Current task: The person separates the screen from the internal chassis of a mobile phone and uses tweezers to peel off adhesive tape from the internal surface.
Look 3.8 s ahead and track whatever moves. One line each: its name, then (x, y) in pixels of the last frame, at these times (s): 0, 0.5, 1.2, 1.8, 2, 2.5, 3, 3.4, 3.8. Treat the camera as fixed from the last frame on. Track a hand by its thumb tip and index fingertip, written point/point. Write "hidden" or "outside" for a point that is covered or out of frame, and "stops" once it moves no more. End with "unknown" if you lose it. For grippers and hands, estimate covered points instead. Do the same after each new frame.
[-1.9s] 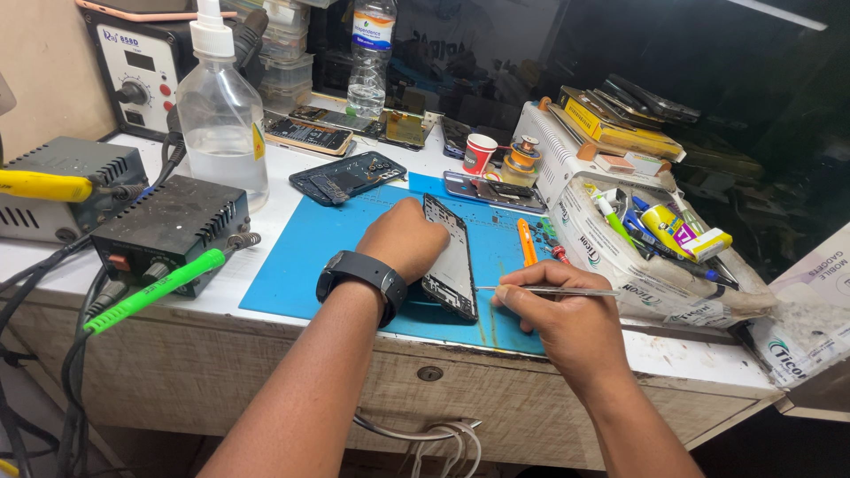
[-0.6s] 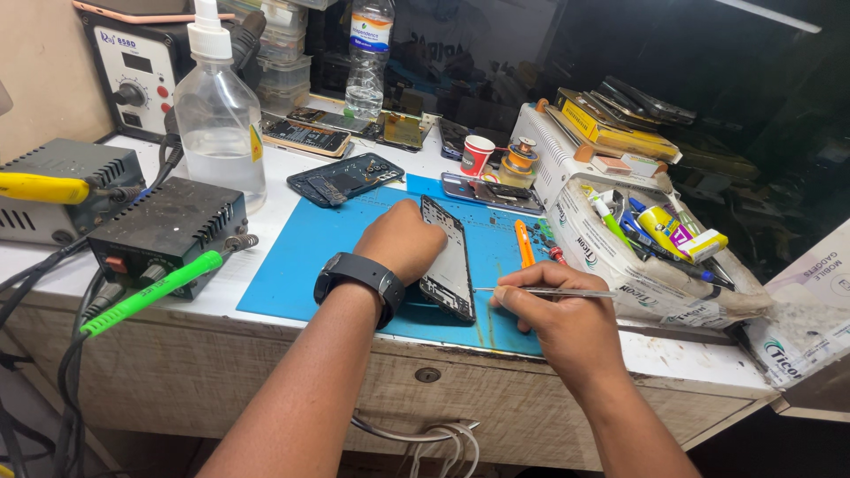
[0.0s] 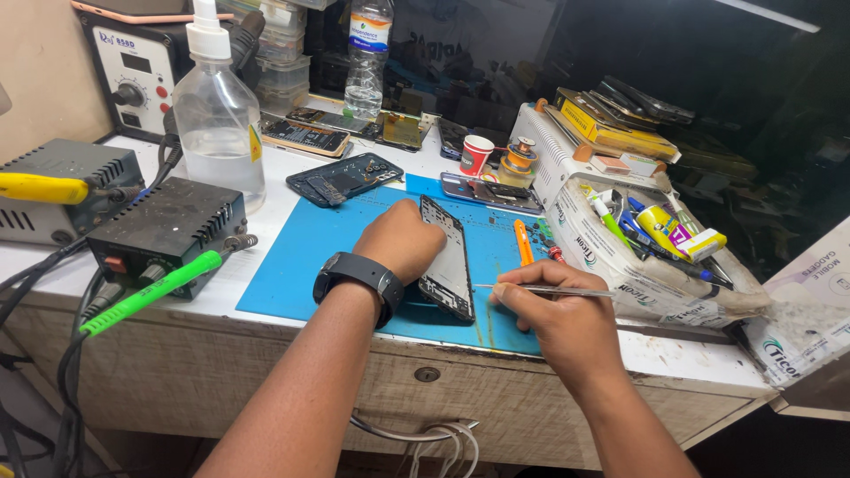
metal tweezers: (543, 289) (538, 285) (545, 290) (540, 289) (533, 280) (532, 260) stops
right hand: (502, 290)/(499, 286) (497, 289)/(496, 283) (502, 290)/(500, 286) (497, 289)/(496, 288) (491, 283)/(494, 285) (490, 267)/(495, 268) stops

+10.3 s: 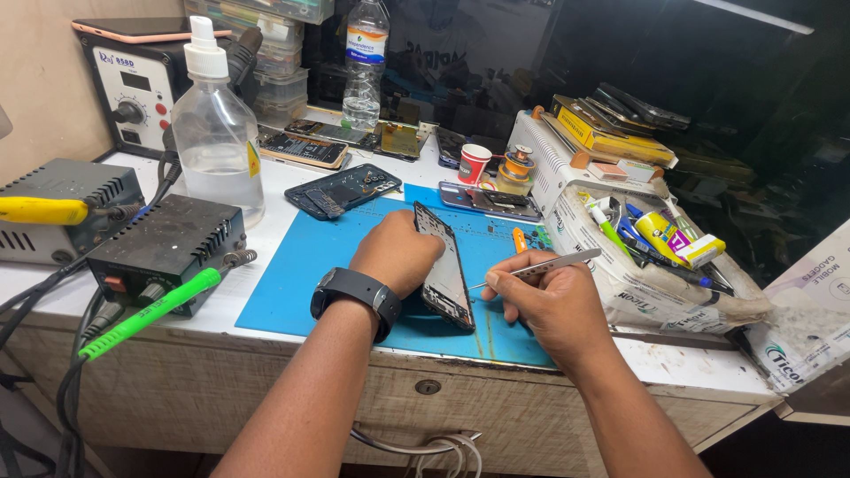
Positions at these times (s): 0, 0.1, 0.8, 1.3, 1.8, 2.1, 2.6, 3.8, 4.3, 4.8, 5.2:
metal tweezers: (535, 270) (536, 268) (536, 268) (533, 271) (537, 269) (541, 268) (533, 271) (546, 266) (557, 265) (565, 264) (575, 263)
right hand: (492, 279)/(494, 277) (493, 277)/(492, 276) (494, 281)/(494, 276) (490, 281)/(490, 280) (493, 278)/(493, 275) (497, 275)/(497, 274) (491, 283)/(490, 277) (502, 270)/(502, 269) (512, 264)/(507, 264) (518, 259)/(516, 255) (528, 253)/(526, 250)

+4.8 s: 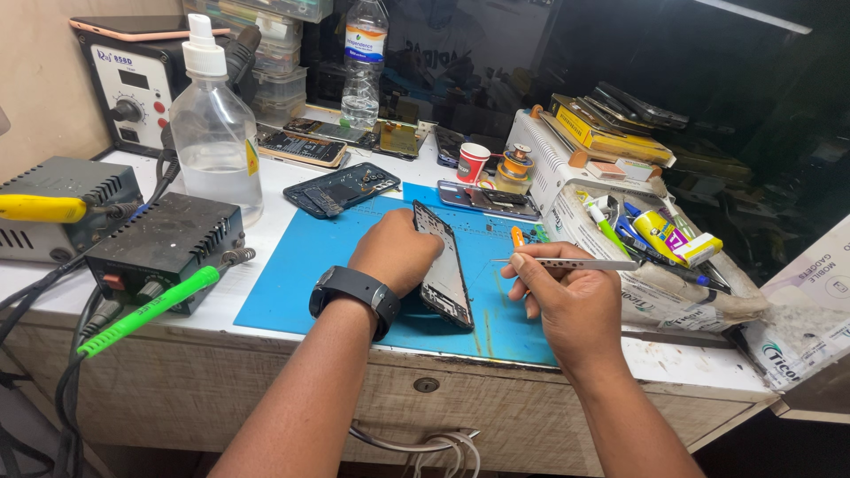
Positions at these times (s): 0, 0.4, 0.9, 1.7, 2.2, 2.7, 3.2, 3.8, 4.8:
metal tweezers: (564, 263) (575, 262) (553, 262) (586, 244) (597, 246) (596, 250) (609, 248) (589, 249) (540, 277)
right hand: (517, 258)/(515, 254) (528, 252)/(525, 249) (516, 257)/(510, 251) (602, 222)/(541, 209) (566, 233)/(546, 248) (536, 256)/(551, 246) (558, 243)/(567, 240) (541, 241)/(524, 242) (496, 280)/(494, 273)

